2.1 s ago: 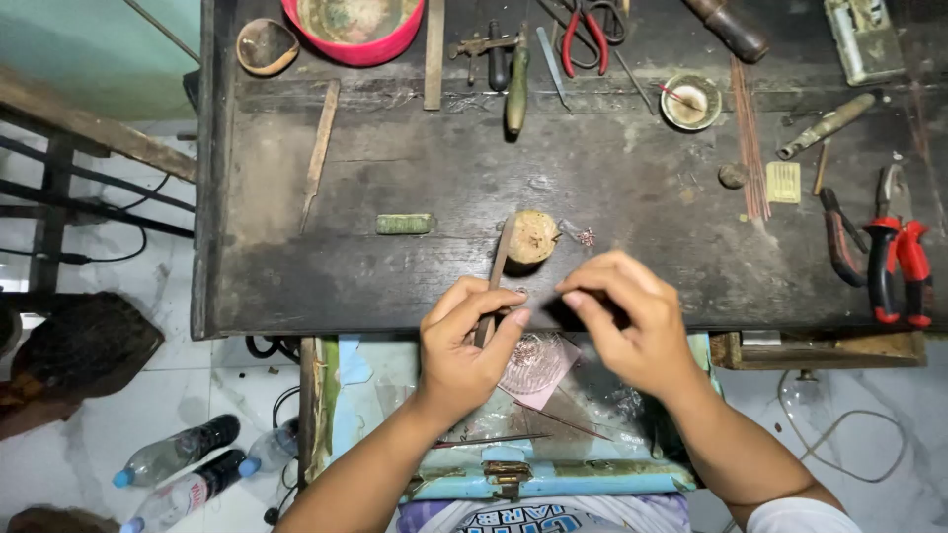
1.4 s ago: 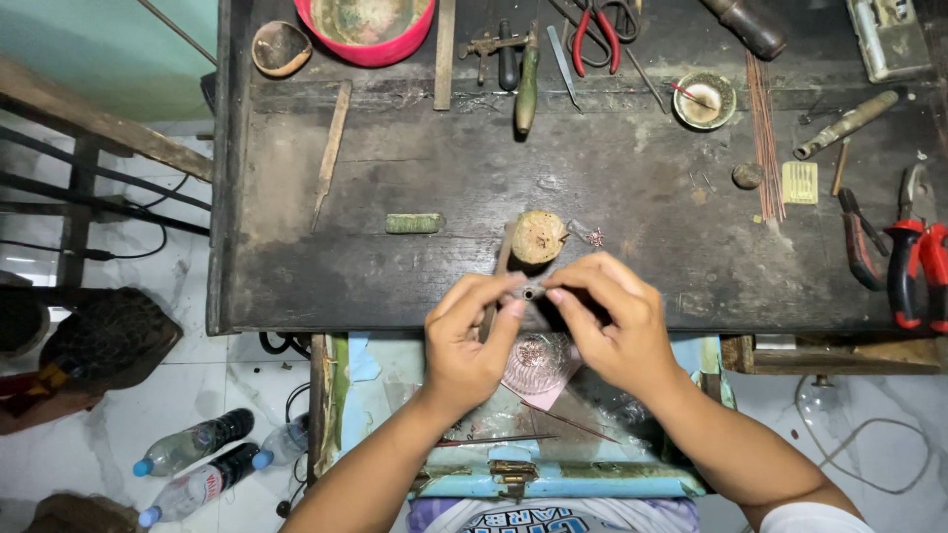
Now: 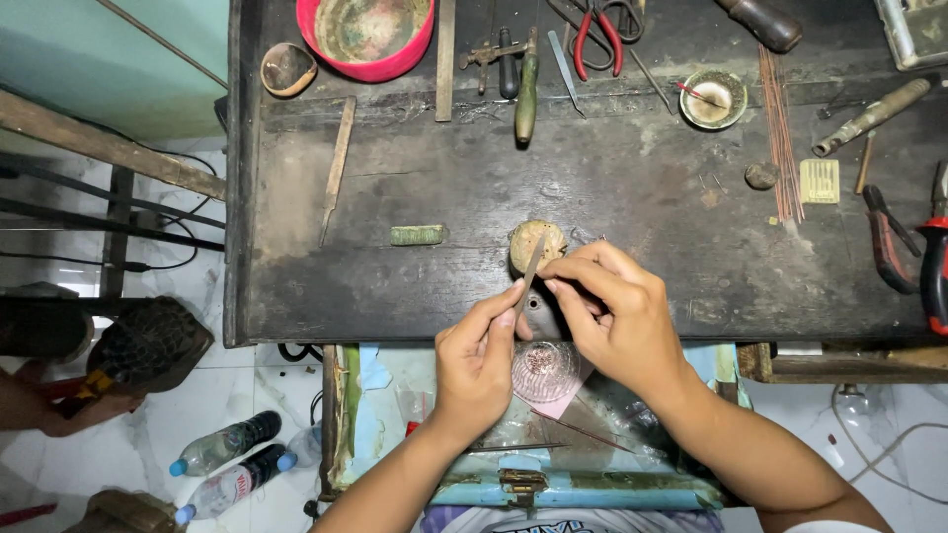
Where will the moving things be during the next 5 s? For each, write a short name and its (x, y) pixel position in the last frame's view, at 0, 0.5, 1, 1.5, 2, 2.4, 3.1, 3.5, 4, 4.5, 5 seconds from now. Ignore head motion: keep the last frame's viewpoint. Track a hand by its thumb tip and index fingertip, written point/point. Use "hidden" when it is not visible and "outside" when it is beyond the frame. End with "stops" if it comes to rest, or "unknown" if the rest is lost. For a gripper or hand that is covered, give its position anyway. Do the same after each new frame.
flat metal file: (524, 290) (516, 278) (525, 281) (514, 309) (514, 285) (511, 313) (507, 291) stops
short copper wire piece: (539, 277) (540, 276) (540, 276) (542, 274) (540, 277) (540, 274) (537, 324) stops
left hand: (509, 313)/(527, 286) (500, 306)/(517, 273) (509, 305)/(530, 277) (498, 332)/(512, 301) (498, 301)/(517, 270) (492, 332)/(513, 304) (535, 331)/(539, 323) (520, 322)/(526, 315) (520, 319)/(529, 310) stops
right hand: (555, 276)/(540, 274) (557, 278)/(555, 275) (554, 277)/(554, 279) (555, 277)/(557, 275) (553, 276)/(555, 279) (553, 275)/(557, 283) (539, 317)/(533, 323) (537, 328)/(531, 335) (536, 331)/(535, 323) (537, 330)/(541, 319) (535, 330)/(542, 316)

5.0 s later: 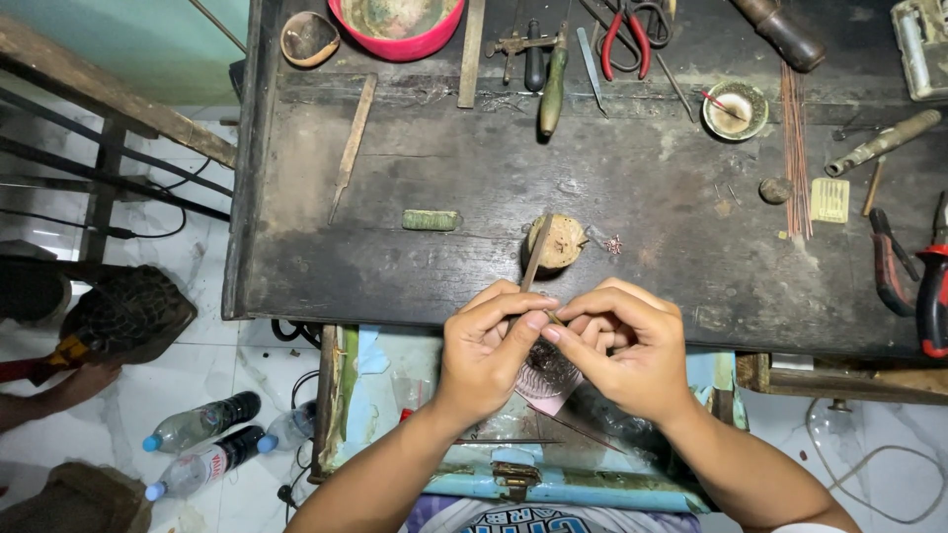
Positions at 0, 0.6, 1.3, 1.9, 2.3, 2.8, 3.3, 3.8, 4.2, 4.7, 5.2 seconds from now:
flat metal file: (529, 277) (525, 277) (522, 279) (541, 280) (554, 274) (538, 289) (552, 316) (547, 309) (517, 295) stops
short copper wire piece: (552, 317) (552, 313) (565, 275) (563, 273) (565, 273) (564, 321) (636, 249) hidden hidden hidden hidden
short copper wire piece: hidden hidden hidden hidden hidden hidden hidden (628, 248) (576, 305) (543, 319) (545, 322)
left hand: (543, 311)/(555, 301) (538, 308)/(551, 296) (507, 306)/(512, 259) (536, 308)/(551, 277) (547, 298)/(562, 270) (547, 324)/(556, 321) (558, 352)/(564, 329) (553, 346)/(561, 323) (543, 327)/(538, 306) (529, 317)/(538, 316) (526, 314)/(538, 316)
right hand: (553, 324)/(561, 310) (549, 320)/(561, 310) (573, 281)/(573, 275) (575, 280)/(576, 270) (580, 276)/(573, 277) (577, 310)/(561, 319) (649, 253)/(638, 248) (643, 251)/(630, 246) (596, 307)/(582, 295) (562, 322)/(548, 316) (560, 327)/(558, 324)

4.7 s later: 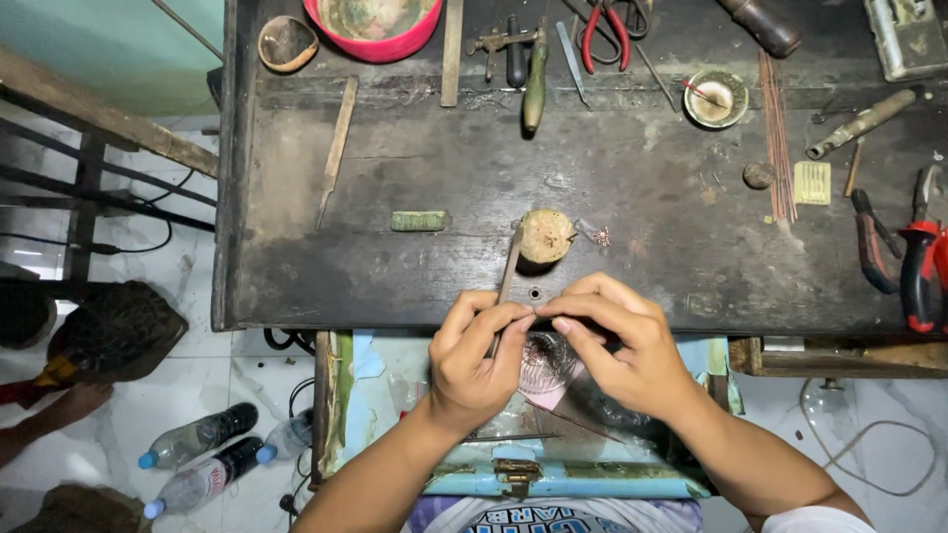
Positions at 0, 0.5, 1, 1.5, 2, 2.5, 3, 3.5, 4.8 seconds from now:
flat metal file: (505, 287) (508, 284) (506, 283) (516, 295) (517, 307) (529, 283) (531, 279) (531, 271) (521, 302)
short copper wire piece: (536, 314) (539, 317) (538, 311) (552, 263) stops
left hand: (522, 312)/(530, 311) (519, 309)/(531, 311) (519, 306)/(532, 303) (501, 315)/(515, 282) (505, 327)/(518, 296) (513, 304)/(534, 278) (515, 306)/(537, 277) (513, 293)/(536, 262) (509, 328)/(523, 295)
right hand: (555, 316)/(541, 311) (553, 320)/(551, 318) (552, 316)/(549, 312) (569, 270)/(558, 259) (563, 269)/(552, 258) (565, 265)/(552, 262) (566, 267)/(553, 264) (564, 268)/(566, 265) (565, 265)/(570, 271)

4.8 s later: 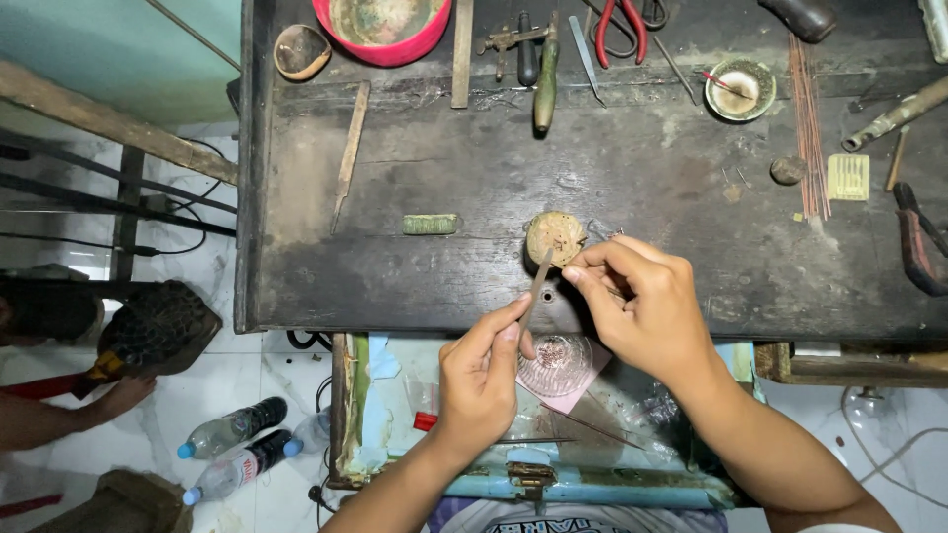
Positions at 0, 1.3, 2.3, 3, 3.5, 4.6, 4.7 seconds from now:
flat metal file: (527, 306) (529, 289) (520, 286) (527, 296) (539, 272) (523, 290) (526, 284)
short copper wire piece: (560, 268) (570, 330) (556, 274) (554, 270) (554, 268) (555, 336) (555, 333)
left hand: (515, 333)/(530, 300) (560, 336)/(565, 325) (508, 312)/(509, 265) (508, 316)/(532, 292) (526, 281)/(556, 256) (544, 340)/(552, 324) (546, 335)/(557, 320)
right hand: (573, 268)/(578, 275) (574, 331)/(573, 333) (563, 285)/(565, 286) (566, 274)/(565, 273) (566, 275)/(567, 274) (560, 344)/(567, 344) (558, 346)/(563, 347)

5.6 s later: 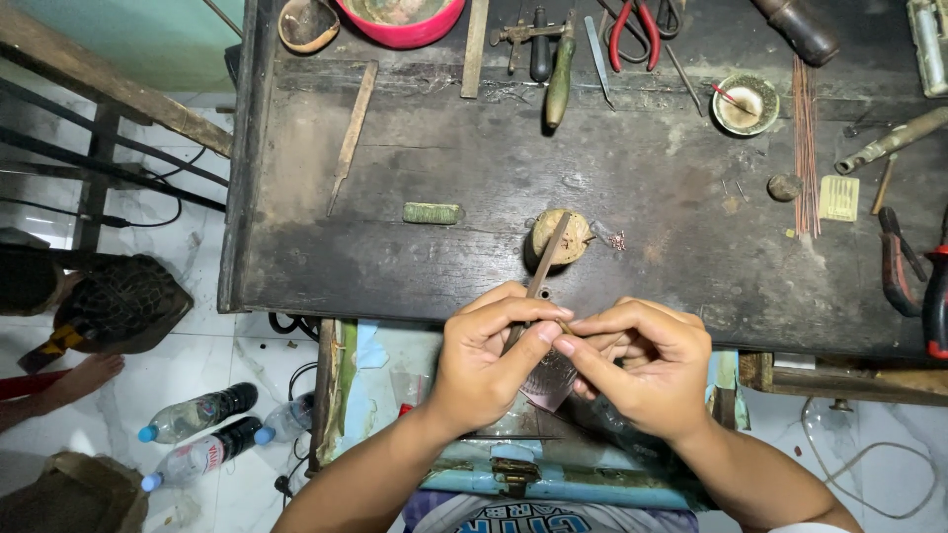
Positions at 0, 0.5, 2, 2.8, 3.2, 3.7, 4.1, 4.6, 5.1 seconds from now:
flat metal file: (539, 277) (512, 272) (537, 271) (551, 295) (533, 287) (523, 282) (518, 281) (528, 278) (519, 284)
short copper wire piece: (564, 327) (563, 300) (562, 295) (632, 240) hidden hidden hidden hidden hidden
short copper wire piece: hidden hidden hidden hidden (632, 236) (561, 315) (558, 312) (557, 314) (565, 278)
left hand: (555, 327)/(566, 316) (532, 303)/(542, 266) (549, 300)/(561, 289) (543, 337)/(562, 315) (544, 323)/(553, 306) (549, 315)/(553, 307) (538, 309)/(548, 309) (542, 308)/(554, 305) (507, 296)/(522, 256)
right hand: (560, 342)/(576, 335) (566, 305)/(575, 297) (573, 295)/(564, 313) (643, 243)/(636, 237) (645, 238)/(635, 235) (573, 313)/(562, 313) (571, 314)/(559, 306) (568, 314)/(568, 314) (575, 286)/(570, 277)

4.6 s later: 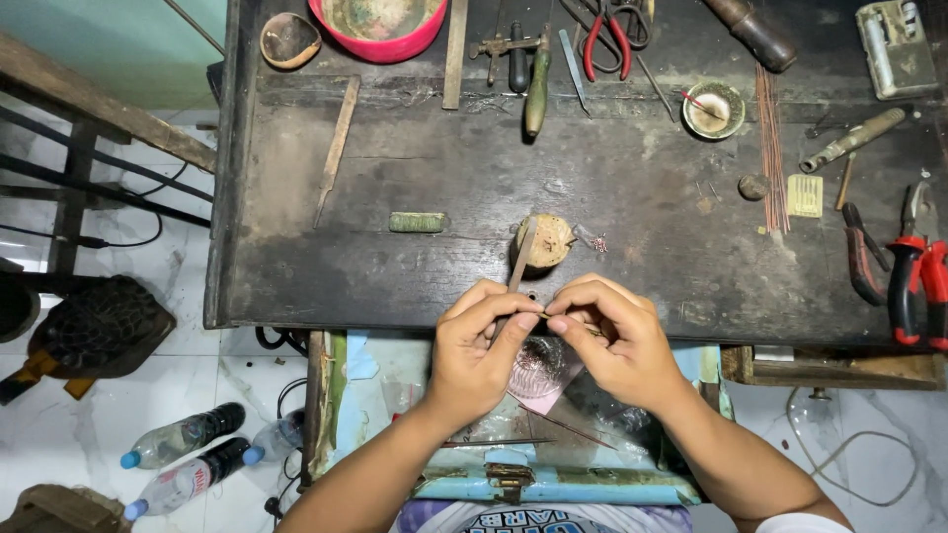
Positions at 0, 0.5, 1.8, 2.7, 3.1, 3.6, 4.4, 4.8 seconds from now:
flat metal file: (514, 280) (505, 286) (530, 282) (524, 290) (529, 290) (531, 275) (535, 276) (524, 283)
short copper wire piece: (544, 314) (549, 279) (548, 268) (548, 270) (549, 269) (549, 269) (550, 270) (554, 314)
left hand: (529, 309)/(539, 306) (494, 298)/(507, 259) (517, 301)/(534, 270) (508, 311)/(524, 278) (517, 309)/(532, 278) (518, 295)/(531, 262) (521, 283)/(544, 255) (550, 319)/(557, 300)
right hand: (554, 314)/(554, 314) (560, 287)/(554, 278) (562, 270)/(549, 266) (562, 273)/(562, 269) (564, 270)/(565, 271) (562, 271)/(565, 272) (564, 272)/(567, 272) (555, 304)/(554, 310)

